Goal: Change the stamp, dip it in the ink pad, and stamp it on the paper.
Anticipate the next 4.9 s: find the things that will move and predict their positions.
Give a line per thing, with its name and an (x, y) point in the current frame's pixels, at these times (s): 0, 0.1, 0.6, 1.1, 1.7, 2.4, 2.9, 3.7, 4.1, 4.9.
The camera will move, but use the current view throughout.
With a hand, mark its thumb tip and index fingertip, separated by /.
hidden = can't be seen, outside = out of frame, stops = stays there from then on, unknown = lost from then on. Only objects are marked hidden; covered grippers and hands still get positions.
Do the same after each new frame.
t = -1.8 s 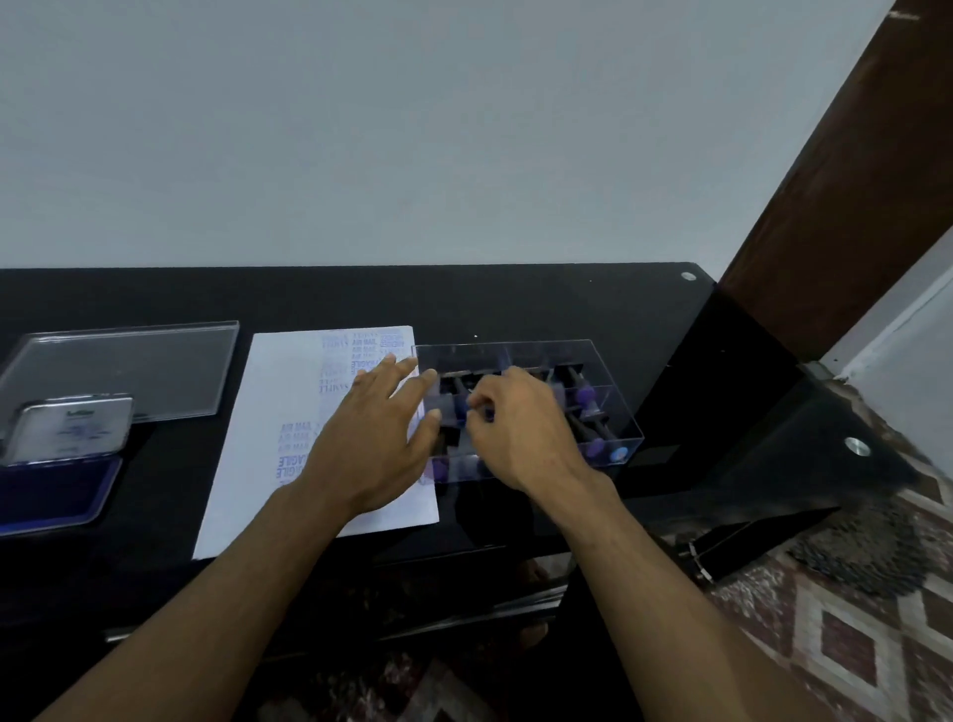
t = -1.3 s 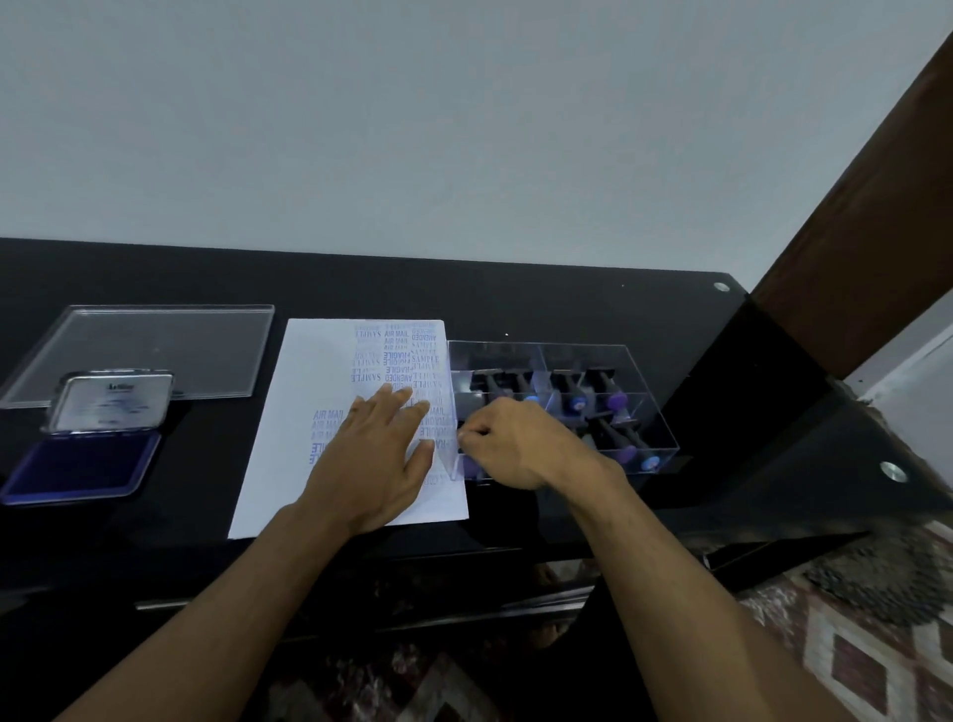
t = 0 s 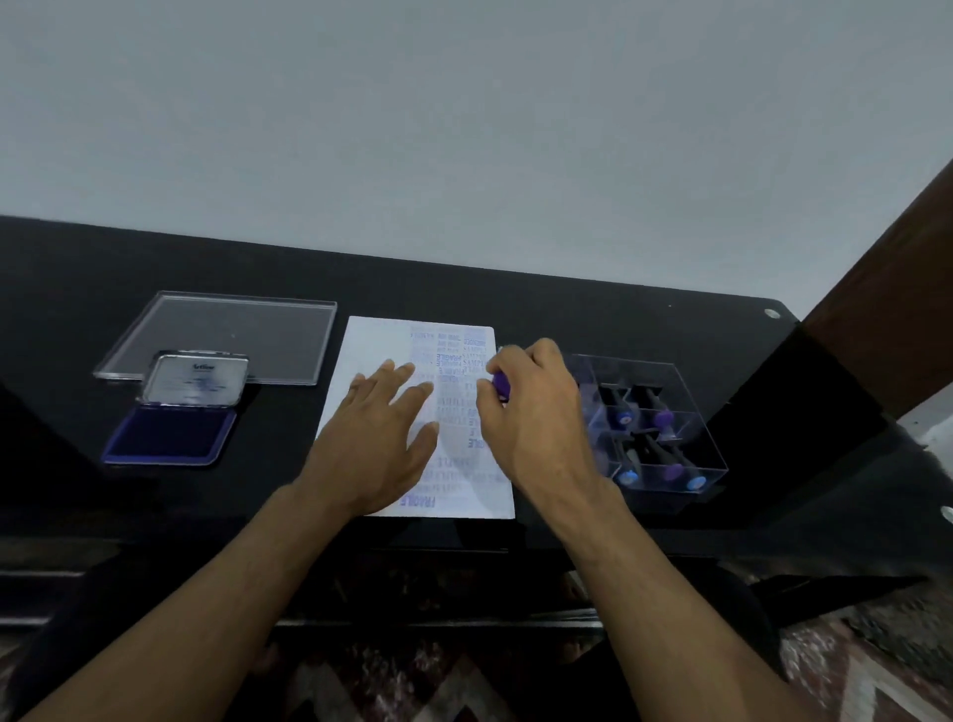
black stamp with purple knob: (502, 386) (463, 381) (241, 391) (137, 397) (136, 406) (137, 407) (138, 406) (138, 404) (227, 371) (389, 370)
left hand: (438, 422)/(430, 380) (402, 418)/(396, 376) (181, 445)/(177, 406) (87, 463)/(83, 423) (90, 465)/(86, 430) (92, 464)/(87, 431) (92, 463)/(88, 430) (89, 464)/(88, 428) (157, 432)/(151, 394) (350, 396)/(354, 364)
right hand: (483, 373)/(492, 368) (442, 368)/(451, 361) (222, 396)/(220, 378) (126, 397)/(121, 385) (121, 402)/(118, 393) (125, 407)/(122, 396) (125, 409)/(124, 398) (127, 406)/(126, 394) (220, 370)/(220, 354) (386, 362)/(388, 342)

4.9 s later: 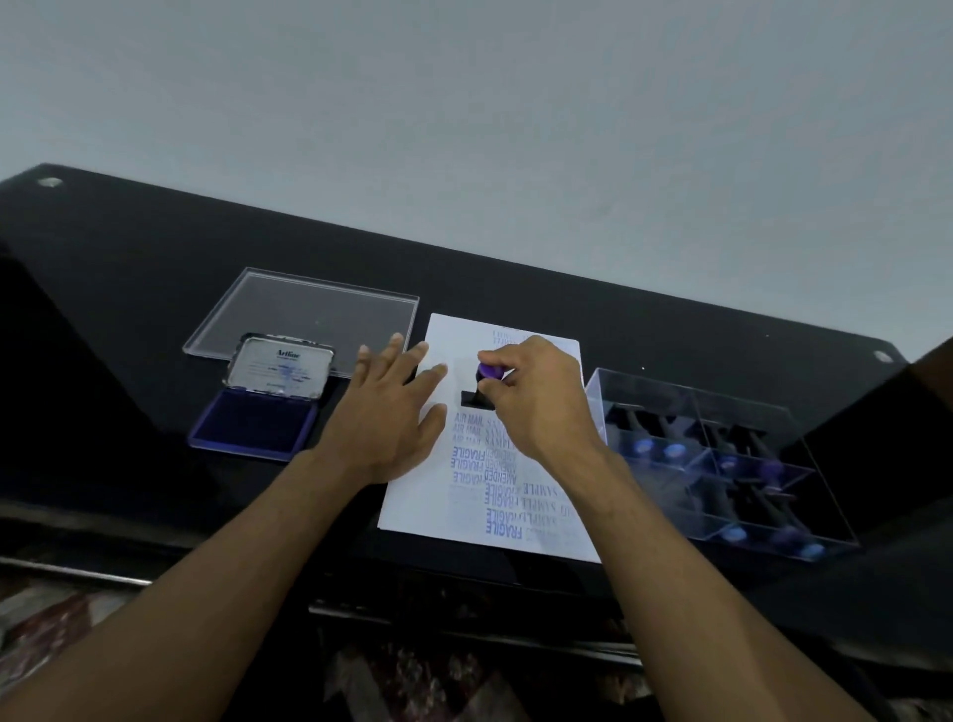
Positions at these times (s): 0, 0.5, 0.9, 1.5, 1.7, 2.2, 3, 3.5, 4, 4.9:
black stamp with purple knob: (485, 383) (476, 388) (474, 389) (475, 388) (476, 387) (498, 378) (521, 386) (457, 372) (280, 373) (242, 397)
left hand: (439, 404)/(440, 368) (438, 408)/(440, 375) (438, 409)/(440, 375) (438, 408)/(440, 374) (439, 408)/(441, 375) (438, 408)/(441, 373) (437, 408)/(440, 373) (397, 394)/(395, 349) (220, 422)/(213, 373) (189, 443)/(188, 398)
right hand: (485, 374)/(486, 352) (473, 378)/(478, 358) (474, 380)/(476, 364) (473, 382)/(474, 365) (474, 381)/(475, 364) (505, 365)/(505, 350) (540, 372)/(544, 363) (471, 357)/(478, 340) (275, 376)/(270, 346) (238, 400)/(231, 389)

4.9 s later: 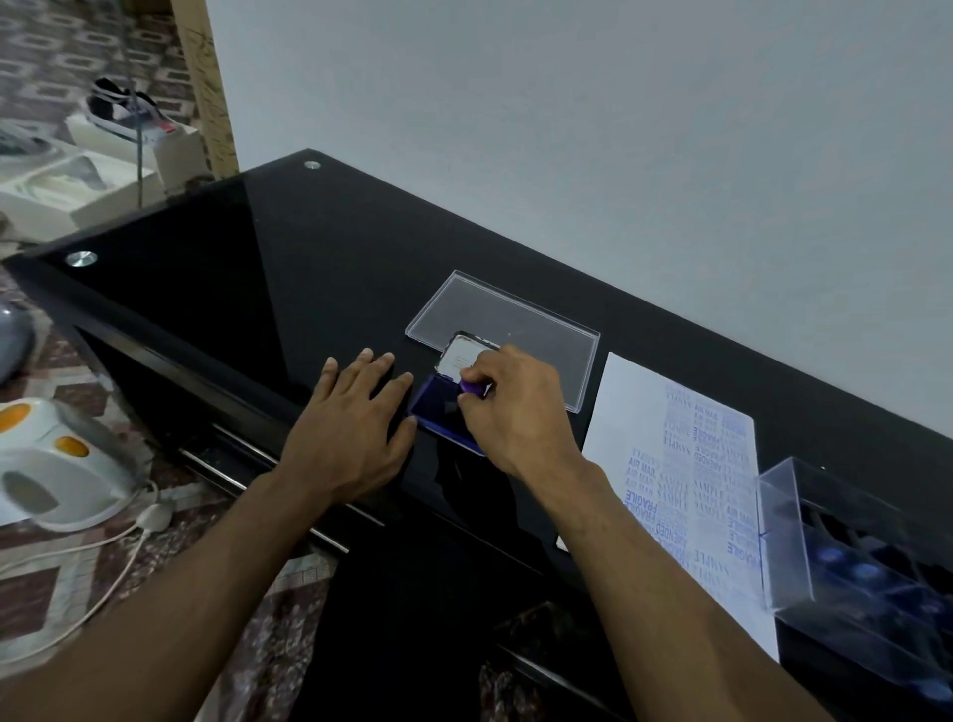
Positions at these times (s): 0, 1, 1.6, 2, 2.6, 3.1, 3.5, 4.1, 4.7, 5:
black stamp with purple knob: (471, 390) (509, 377) (681, 417) (678, 424) (666, 428) stops
left hand: (414, 416)/(406, 374) (442, 403)/(432, 358) (618, 421)/(611, 378) (623, 433)/(620, 399) (615, 439)/(616, 407) stops
right hand: (468, 392)/(463, 381) (508, 375)/(509, 349) (682, 403)/(687, 385) (674, 411)/(680, 397) (665, 415)/(671, 409) stops

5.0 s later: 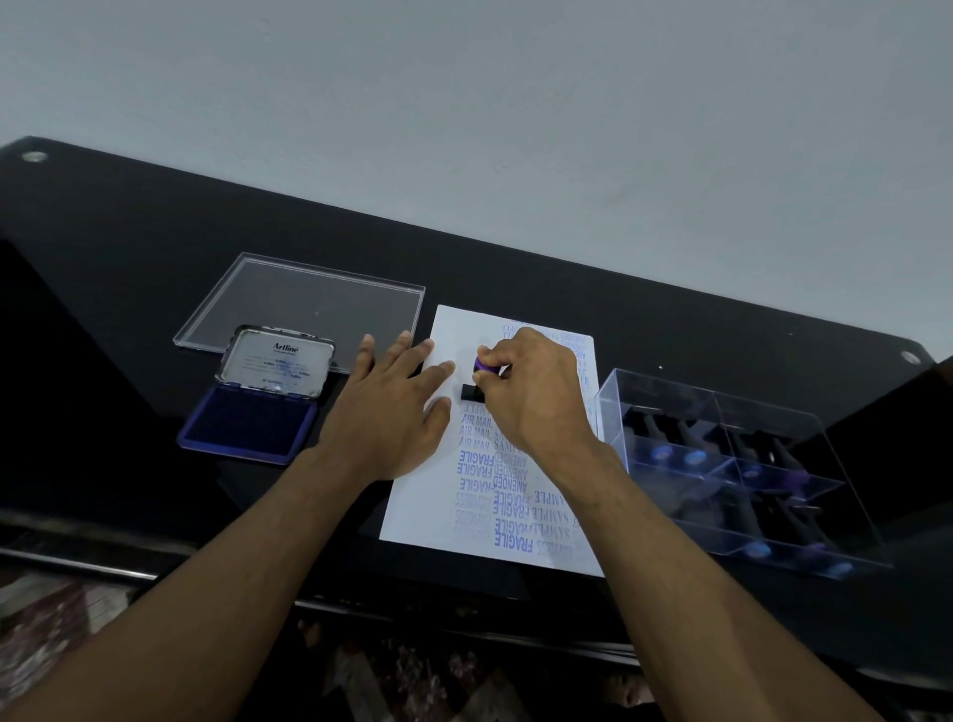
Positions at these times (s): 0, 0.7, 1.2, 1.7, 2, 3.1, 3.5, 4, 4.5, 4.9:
black stamp with purple knob: (481, 378) (544, 372) (539, 378) (549, 373) (622, 394) (665, 496) (685, 496) stops
black stamp with blue knob: (744, 531) (744, 531) (744, 531) (744, 531) (744, 531) (744, 531) (744, 531) (744, 531) (748, 541) (763, 505)
left hand: (443, 399)/(447, 365) (442, 398)/(446, 362) (442, 398)/(446, 362) (454, 396)/(455, 357) (576, 430)/(572, 381) (706, 499)/(676, 440) (719, 496)/(698, 438) (736, 492)/(730, 447) stops
right hand: (482, 363)/(485, 355) (572, 365)/(576, 348) (566, 368)/(569, 352) (584, 368)/(587, 352) (680, 395)/(684, 379) (719, 495)/(714, 501) (818, 506)/(796, 499) (773, 516)/(760, 545) (776, 515)/(748, 533) (786, 513)/(779, 509)

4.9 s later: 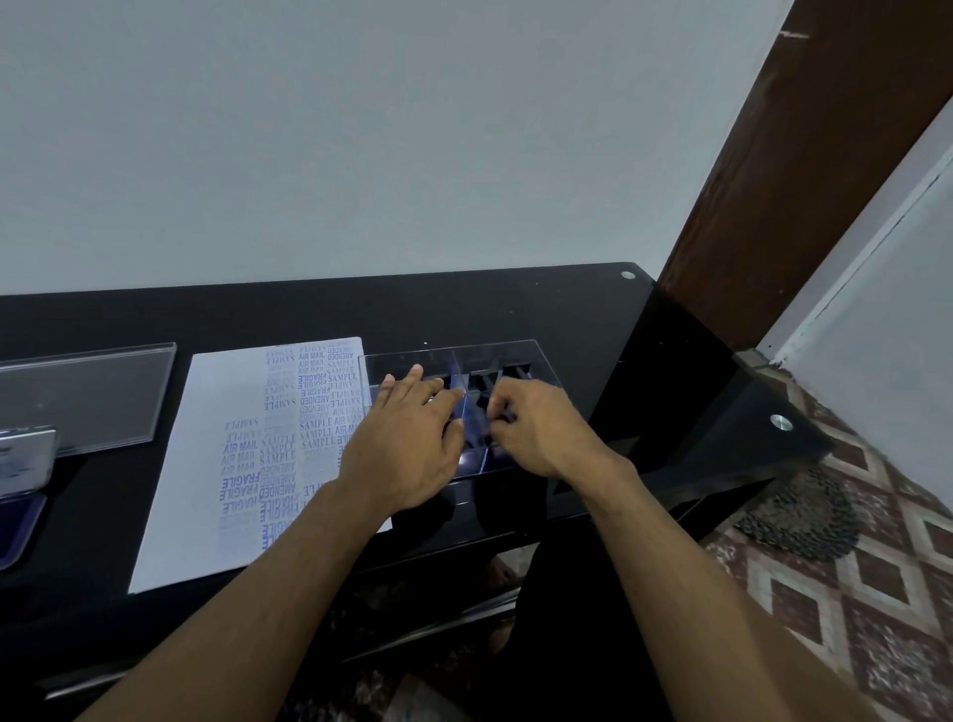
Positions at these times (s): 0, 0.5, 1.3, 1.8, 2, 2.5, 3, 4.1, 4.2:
black stamp with blue knob: (497, 421) (510, 399) (253, 410) outside outside outside outside stops
left hand: (456, 416)/(460, 386) (458, 416)/(459, 386) (154, 464)/(157, 414) outside outside outside stops
right hand: (499, 420)/(493, 419) (511, 396)/(502, 386) (241, 407)/(235, 384) outside outside outside outside outside outside

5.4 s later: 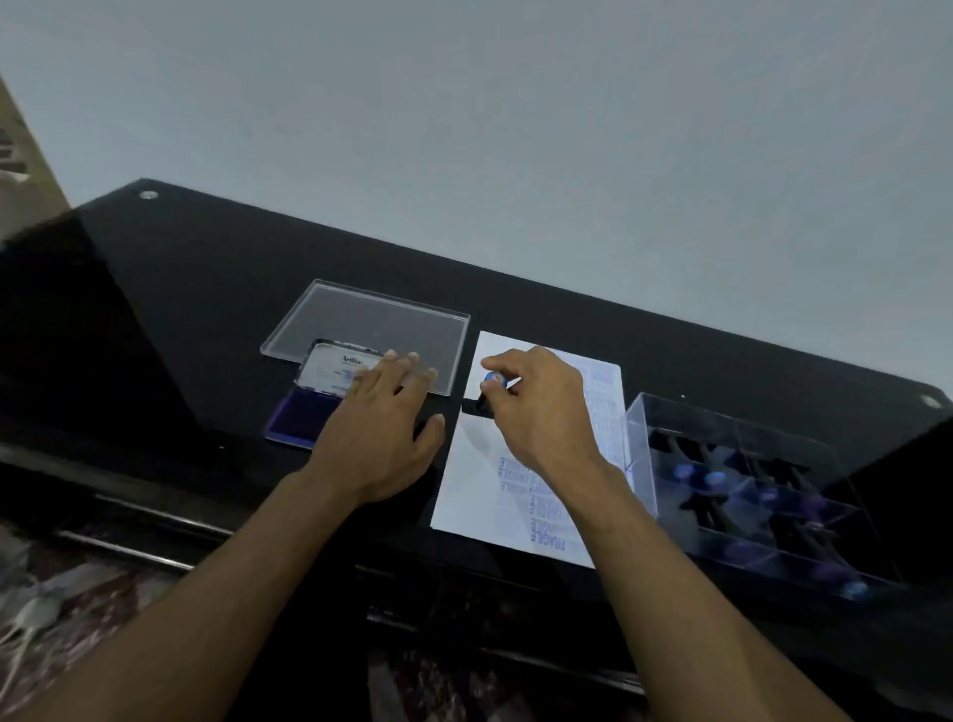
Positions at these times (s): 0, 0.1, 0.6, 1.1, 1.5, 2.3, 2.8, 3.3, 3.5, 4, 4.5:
black stamp with blue knob: (485, 393) (509, 395) (536, 380) (526, 383) (524, 384) (523, 389) (522, 388) (521, 389) (521, 390) (576, 379) (575, 384)
left hand: (437, 416)/(430, 369) (462, 415)/(455, 373) (491, 396)/(488, 365) (486, 400)/(485, 377) stops
right hand: (491, 374)/(483, 361) (514, 378)/(509, 366) (538, 371)/(537, 352) (528, 373)/(527, 358) (527, 375)/(526, 360) (521, 370)/(521, 363) (524, 366)/(523, 358) (522, 368)/(520, 360) (522, 365)/(521, 357) (603, 369)/(597, 359) (601, 370)/(593, 370)

